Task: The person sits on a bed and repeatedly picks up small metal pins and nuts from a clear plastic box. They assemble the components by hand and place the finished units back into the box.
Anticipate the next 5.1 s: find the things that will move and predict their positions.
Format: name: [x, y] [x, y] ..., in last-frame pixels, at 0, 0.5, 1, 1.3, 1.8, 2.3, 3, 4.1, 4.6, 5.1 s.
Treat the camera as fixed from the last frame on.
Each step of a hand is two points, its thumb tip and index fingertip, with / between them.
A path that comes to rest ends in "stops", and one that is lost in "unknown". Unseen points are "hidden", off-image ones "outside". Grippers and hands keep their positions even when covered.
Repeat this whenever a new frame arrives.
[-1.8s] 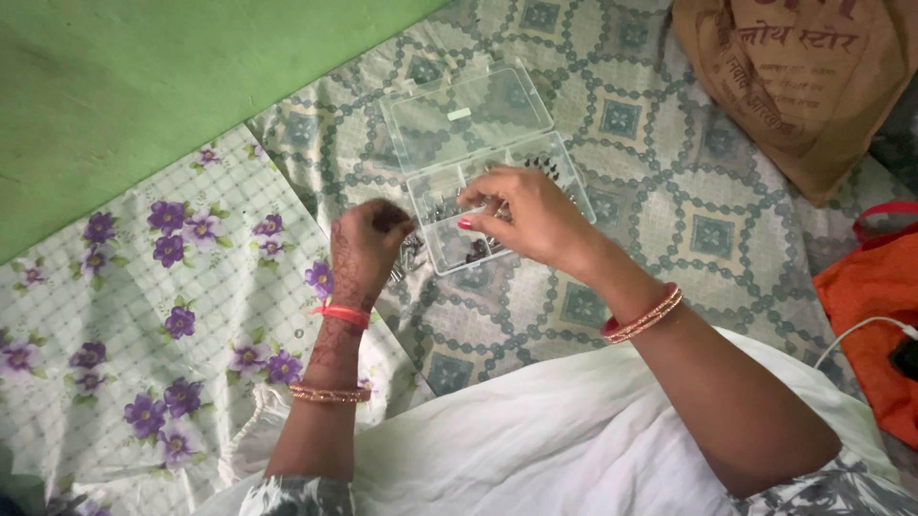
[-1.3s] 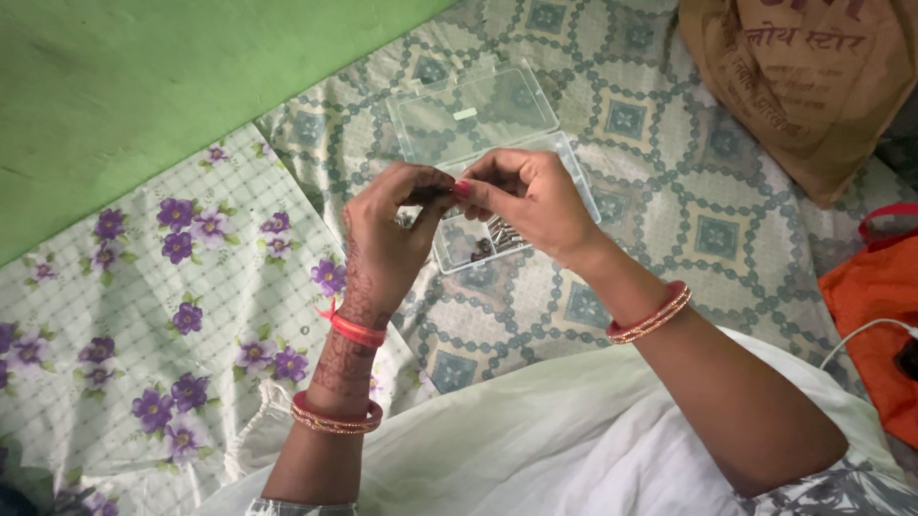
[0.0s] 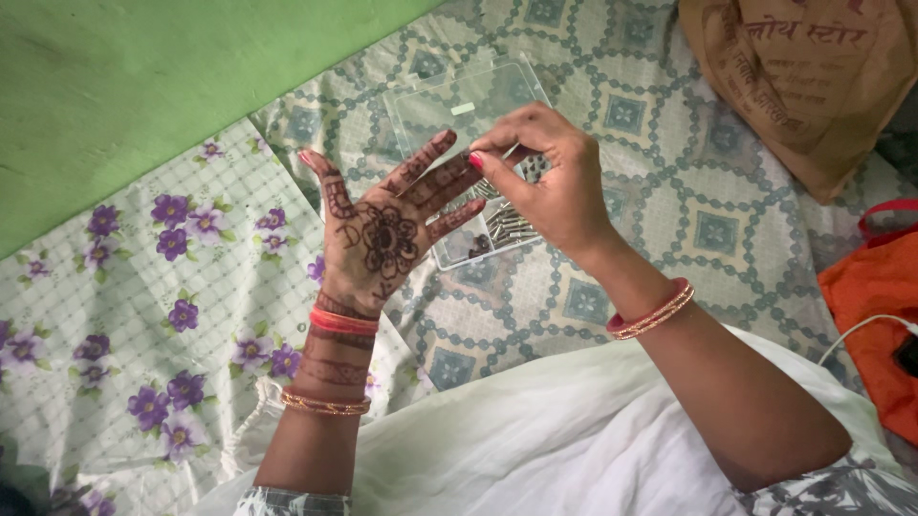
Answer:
small dark metal fastener: [469, 153] [460, 165] [461, 167] [460, 170] [461, 170] [456, 180] [451, 180] [462, 185] [456, 188] [458, 195]
left hand: [302, 153]/[453, 139] [305, 162]/[456, 134] [319, 163]/[463, 145] [319, 161]/[457, 140] [354, 164]/[476, 161] [441, 191]/[460, 193] [431, 184]/[445, 184] [449, 203]/[453, 190] [434, 185]/[451, 186] [445, 205]/[445, 189]
right hand: [481, 156]/[479, 150] [473, 170]/[471, 161] [473, 171]/[473, 163] [474, 173]/[472, 164] [471, 173]/[471, 165] [470, 186]/[467, 171] [465, 189]/[461, 173] [471, 179]/[466, 177] [465, 188]/[463, 179] [466, 192]/[460, 186]

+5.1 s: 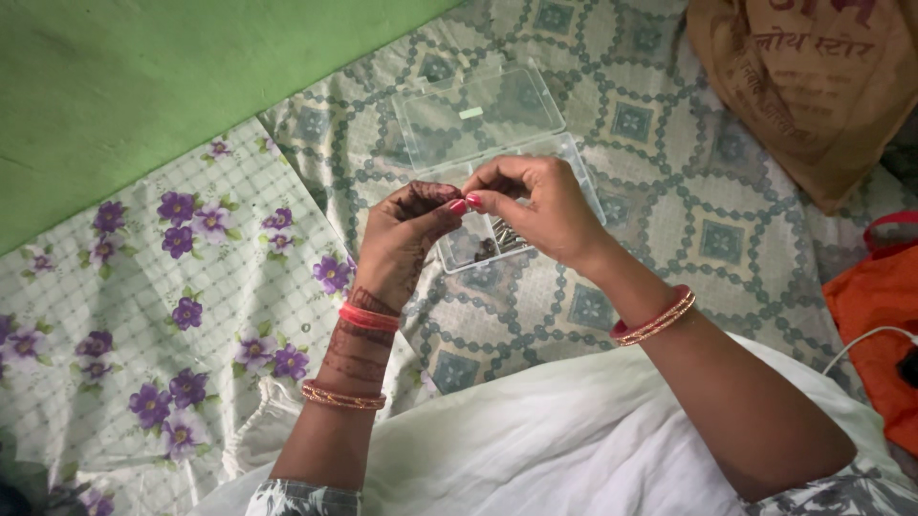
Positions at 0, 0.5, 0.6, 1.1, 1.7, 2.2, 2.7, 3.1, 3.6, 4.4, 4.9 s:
small dark metal fastener: [465, 199] [543, 145] [542, 156] hidden hidden hidden hidden hidden hidden hidden hidden
left hand: [451, 209]/[451, 193] [327, 173]/[409, 156] [314, 180]/[404, 160] [300, 189]/[412, 153] [272, 192]/[391, 151] [307, 200]/[352, 210] [332, 197]/[372, 215] [328, 196]/[368, 212] [330, 198]/[372, 217] [328, 200]/[367, 211] [324, 198]/[362, 206]
right hand: [473, 196]/[467, 190] [551, 140]/[553, 136] [548, 155]/[552, 150] [545, 159]/[543, 157] [473, 174]/[473, 170] [400, 265]/[382, 256] [401, 262]/[395, 250] [416, 243]/[399, 232] [423, 219]/[404, 210] [421, 236]/[399, 221] [402, 230]/[395, 229]

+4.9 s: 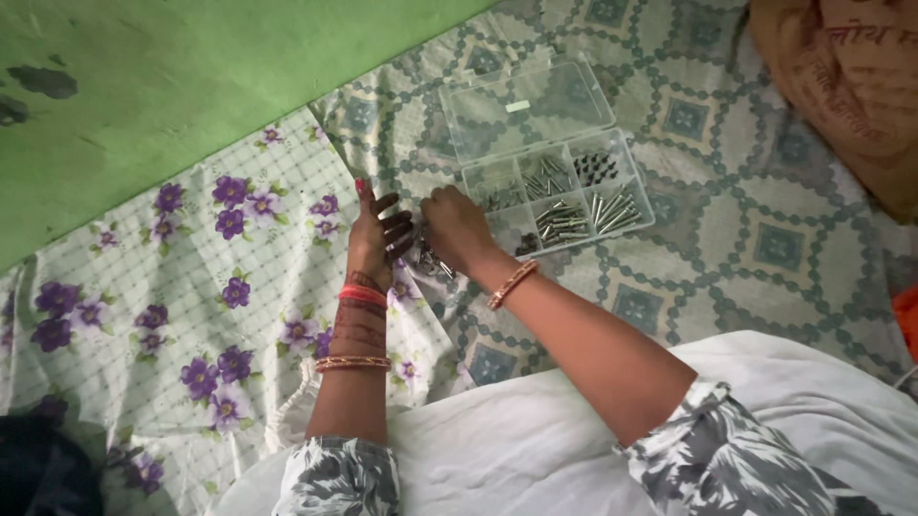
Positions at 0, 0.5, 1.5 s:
small dark metal fastener: hidden [496, 132] [491, 167]
left hand: [362, 187]/[398, 197] [365, 144]/[456, 141] [470, 176]/[482, 174]
right hand: [437, 222]/[430, 220] [505, 137]/[495, 122] [502, 168]/[500, 157]

